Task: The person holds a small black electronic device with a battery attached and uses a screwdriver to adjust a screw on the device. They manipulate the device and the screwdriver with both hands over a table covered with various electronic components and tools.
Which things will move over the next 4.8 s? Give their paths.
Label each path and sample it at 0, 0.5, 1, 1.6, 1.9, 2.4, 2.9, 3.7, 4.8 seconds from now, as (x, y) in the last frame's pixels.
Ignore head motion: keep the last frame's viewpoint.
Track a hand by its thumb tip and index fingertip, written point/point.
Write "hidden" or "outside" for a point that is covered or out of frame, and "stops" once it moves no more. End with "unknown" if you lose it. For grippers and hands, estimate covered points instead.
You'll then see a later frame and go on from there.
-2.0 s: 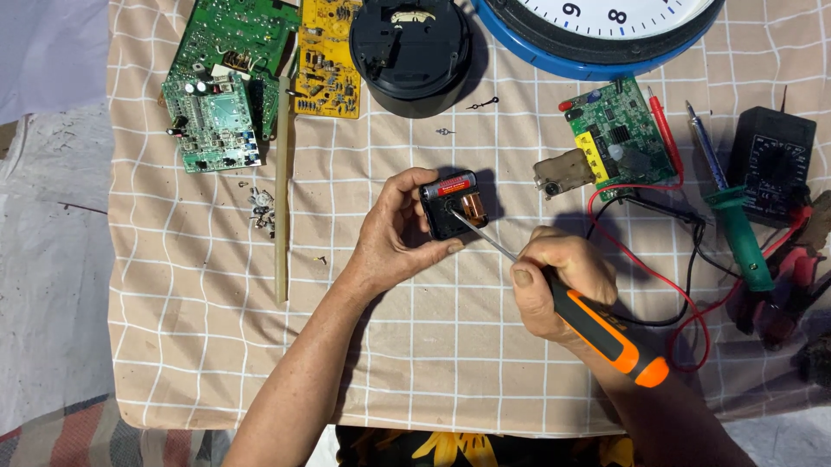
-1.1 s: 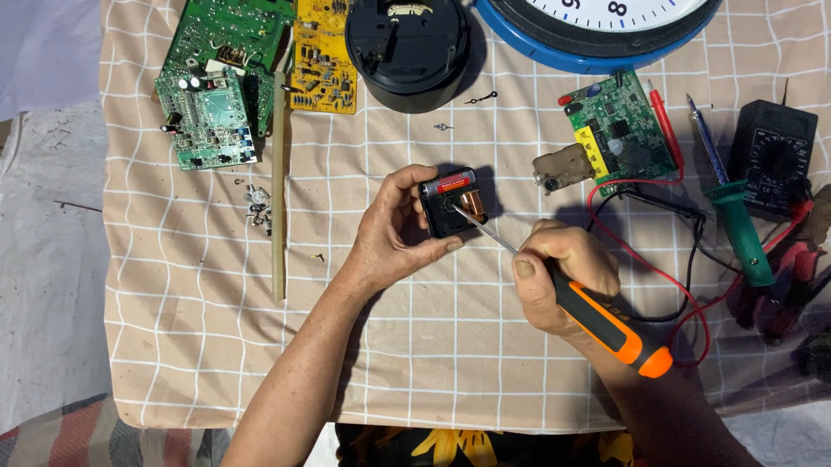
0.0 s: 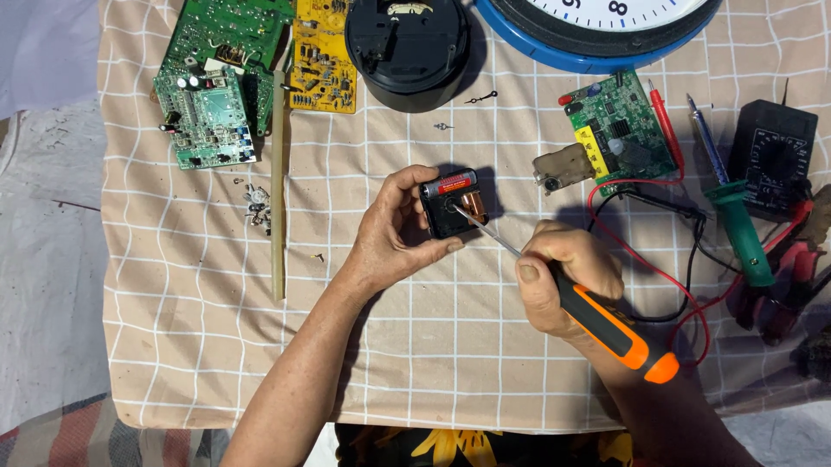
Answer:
orange and black screwdriver: (574, 300) (593, 295) (753, 168) (720, 167) (719, 165) (718, 163) (598, 321) (570, 304) (570, 303)
right hand: (529, 254)/(530, 260) (546, 243)/(551, 248) (753, 116)/(723, 146) (713, 119)/(689, 147) (710, 117)/(688, 145) (705, 116)/(691, 143) (548, 284)/(549, 275) (525, 278)/(529, 266) (523, 268)/(528, 261)

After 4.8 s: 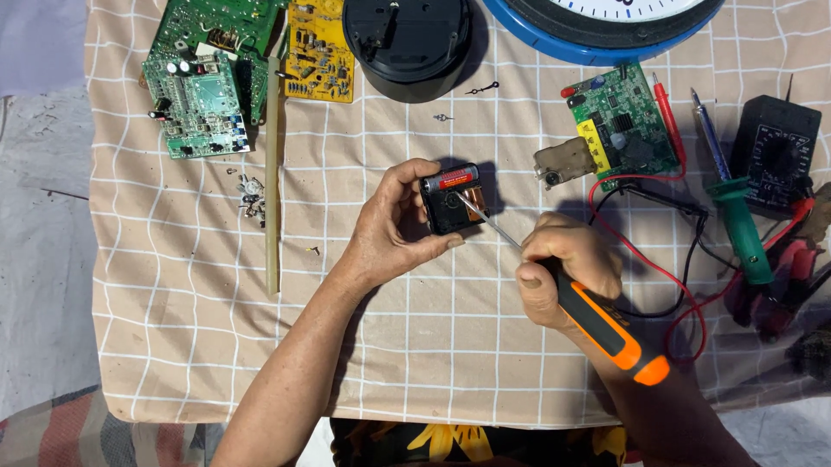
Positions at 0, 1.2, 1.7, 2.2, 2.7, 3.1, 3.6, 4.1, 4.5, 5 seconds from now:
orange and black screwdriver: (570, 296) (572, 303) (635, 305) (730, 170) (695, 165) (692, 162) (688, 161) (693, 213) (664, 317) (597, 310)
right hand: (523, 260)/(528, 253) (520, 271)/(524, 264) (572, 252)/(567, 247) (732, 115)/(698, 145) (688, 111)/(669, 139) (678, 110)/(666, 137) (671, 109)/(658, 138) (660, 150)/(646, 172) (588, 267)/(592, 281) (549, 288)/(545, 264)

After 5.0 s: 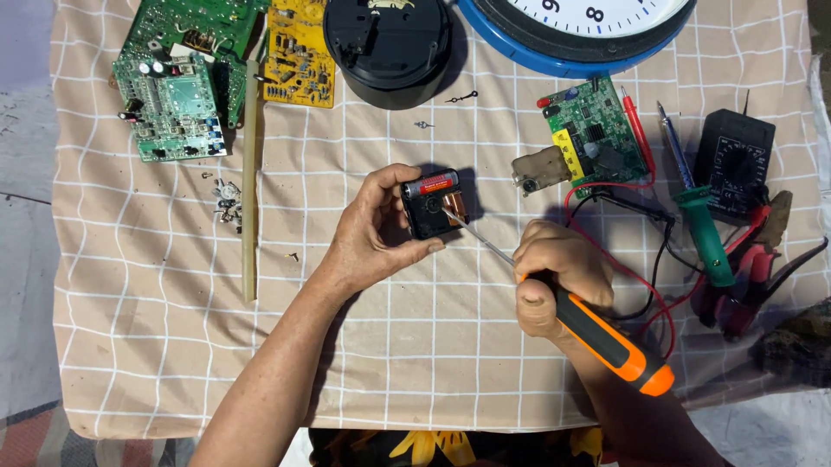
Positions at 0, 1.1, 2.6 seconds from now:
orange and black screwdriver: (566, 306) (541, 218) (472, 210)
right hand: (521, 286)/(517, 264) (509, 190)/(522, 189) (559, 177)/(560, 165)

